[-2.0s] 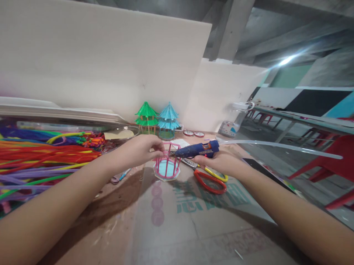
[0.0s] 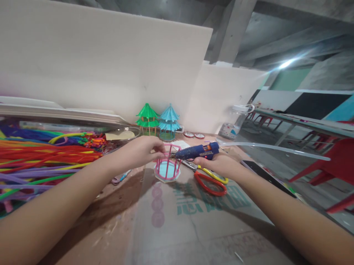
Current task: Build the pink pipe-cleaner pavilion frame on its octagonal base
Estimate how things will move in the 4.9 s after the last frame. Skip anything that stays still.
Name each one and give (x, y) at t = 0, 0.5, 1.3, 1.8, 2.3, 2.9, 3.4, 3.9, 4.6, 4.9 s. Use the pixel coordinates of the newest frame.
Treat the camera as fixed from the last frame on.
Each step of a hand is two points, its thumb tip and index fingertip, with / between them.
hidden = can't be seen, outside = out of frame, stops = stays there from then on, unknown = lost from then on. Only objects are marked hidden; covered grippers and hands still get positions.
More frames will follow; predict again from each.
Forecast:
blue hot glue gun: hidden hidden hidden (211, 143) (212, 143) hidden hidden (196, 127) (188, 132) (190, 134)
left hand: (164, 155)/(163, 156) (164, 155)/(163, 156) (161, 152)/(158, 155) (162, 152)/(159, 155) (162, 152)/(160, 154) (162, 152)/(160, 154) (162, 152)/(159, 155) (161, 149)/(158, 153) (156, 142)/(154, 146) (158, 140)/(155, 145)
right hand: (191, 158)/(190, 160) (195, 157)/(200, 168) (197, 154)/(204, 167) (196, 155)/(199, 162) (195, 155)/(199, 162) (195, 156)/(200, 163) (197, 154)/(207, 164) (190, 135)/(192, 138) (191, 141)/(192, 140) (195, 148)/(197, 146)

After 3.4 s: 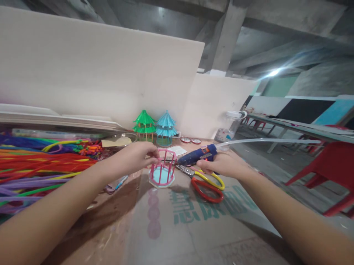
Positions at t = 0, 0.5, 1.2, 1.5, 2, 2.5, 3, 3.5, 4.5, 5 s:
blue hot glue gun: (199, 155) (189, 137) (184, 142) (187, 144) stops
left hand: (159, 160)/(156, 162) (158, 157)/(155, 161) (153, 150)/(151, 154) (155, 148)/(152, 153) (160, 152)/(158, 155) (166, 155)/(162, 157) (158, 161)/(159, 162) (156, 162)/(157, 165) stops
right hand: (194, 161)/(204, 172) (187, 142)/(189, 145) (188, 147)/(189, 146) (192, 155)/(194, 152) (167, 147)/(166, 150) (170, 153)/(169, 157) (170, 158)/(170, 162) (168, 160)/(168, 164) (164, 164)/(165, 168) (172, 153)/(169, 152)

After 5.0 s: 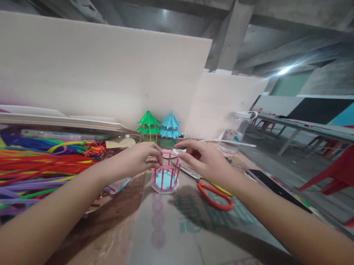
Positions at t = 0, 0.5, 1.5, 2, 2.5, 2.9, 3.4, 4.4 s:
left hand: (160, 163)/(160, 168) (167, 158)/(167, 159) (171, 164)/(169, 166) (171, 165)/(169, 167) (171, 165)/(170, 169) (162, 156)/(167, 157) (165, 164)/(165, 168) (164, 165)/(166, 168)
right hand: (177, 154)/(173, 153) (175, 181)/(169, 177) (170, 183)/(166, 188) stops

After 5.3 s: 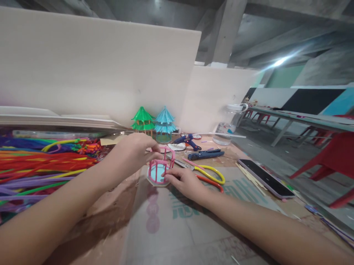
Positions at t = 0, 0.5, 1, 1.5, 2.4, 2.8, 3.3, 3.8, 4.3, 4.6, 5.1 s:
left hand: (158, 153)/(155, 154) (166, 161)/(163, 162) (163, 160)/(162, 163) (163, 158)/(163, 162) (164, 160)/(163, 163) (153, 154)/(156, 154) (157, 167)/(160, 158) (161, 168)/(163, 163) (165, 169)/(164, 168) (165, 167)/(160, 169) (164, 168)/(161, 169)
right hand: (165, 177)/(160, 181) (165, 177)/(160, 181) (165, 177)/(160, 180) (164, 177)/(160, 180) (165, 177)/(160, 181) (168, 174)/(165, 178) (166, 155)/(164, 160) (164, 160)/(163, 163) (167, 163)/(163, 164) stops

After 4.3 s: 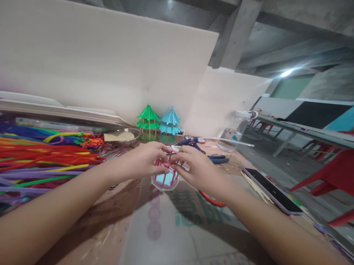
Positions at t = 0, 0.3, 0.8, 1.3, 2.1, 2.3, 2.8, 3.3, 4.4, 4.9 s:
left hand: (171, 171)/(169, 170) (170, 169)/(165, 171) (170, 169)/(166, 171) (172, 161)/(168, 166) (169, 156)/(168, 160) (173, 160)/(172, 158) (169, 163)/(169, 162) (169, 162)/(165, 163) (165, 168)/(168, 167) (166, 168)/(166, 169)
right hand: (173, 164)/(168, 166) (173, 164)/(168, 167) (172, 164)/(167, 167) (188, 159)/(177, 165) (184, 160)/(176, 161) (180, 169)/(175, 173) (170, 170)/(165, 173) (169, 171)/(167, 176) (172, 165)/(162, 165) (173, 166)/(170, 161)

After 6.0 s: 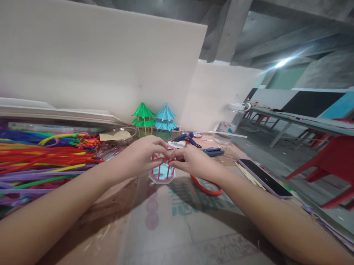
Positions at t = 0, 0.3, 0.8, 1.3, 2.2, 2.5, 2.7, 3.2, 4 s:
left hand: (169, 160)/(170, 159) (169, 160)/(170, 160) (168, 159)/(171, 159) (165, 161)/(169, 152) (160, 163)/(165, 163) stops
right hand: (169, 164)/(167, 166) (169, 164)/(167, 166) (169, 164)/(166, 166) (169, 164)/(167, 166) (166, 161)/(159, 161) (165, 161)/(158, 162) (166, 160)/(159, 159) (181, 142)/(175, 140) (176, 168)/(170, 170)

